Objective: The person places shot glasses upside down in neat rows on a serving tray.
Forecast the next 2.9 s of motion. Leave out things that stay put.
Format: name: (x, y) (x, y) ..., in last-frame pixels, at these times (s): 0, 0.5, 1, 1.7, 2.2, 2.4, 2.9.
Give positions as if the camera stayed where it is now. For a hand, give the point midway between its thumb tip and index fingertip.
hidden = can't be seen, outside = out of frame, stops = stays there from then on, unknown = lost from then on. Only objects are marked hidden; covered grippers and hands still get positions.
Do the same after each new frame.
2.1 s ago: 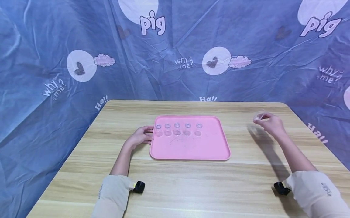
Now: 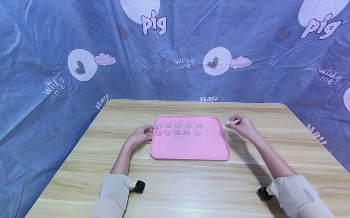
clear shot glass: (230, 120) (223, 123) (218, 123) (216, 124) (214, 127) stops
right hand: (233, 123) (227, 127) (225, 128) (225, 127) (225, 127) (224, 125) (217, 125)

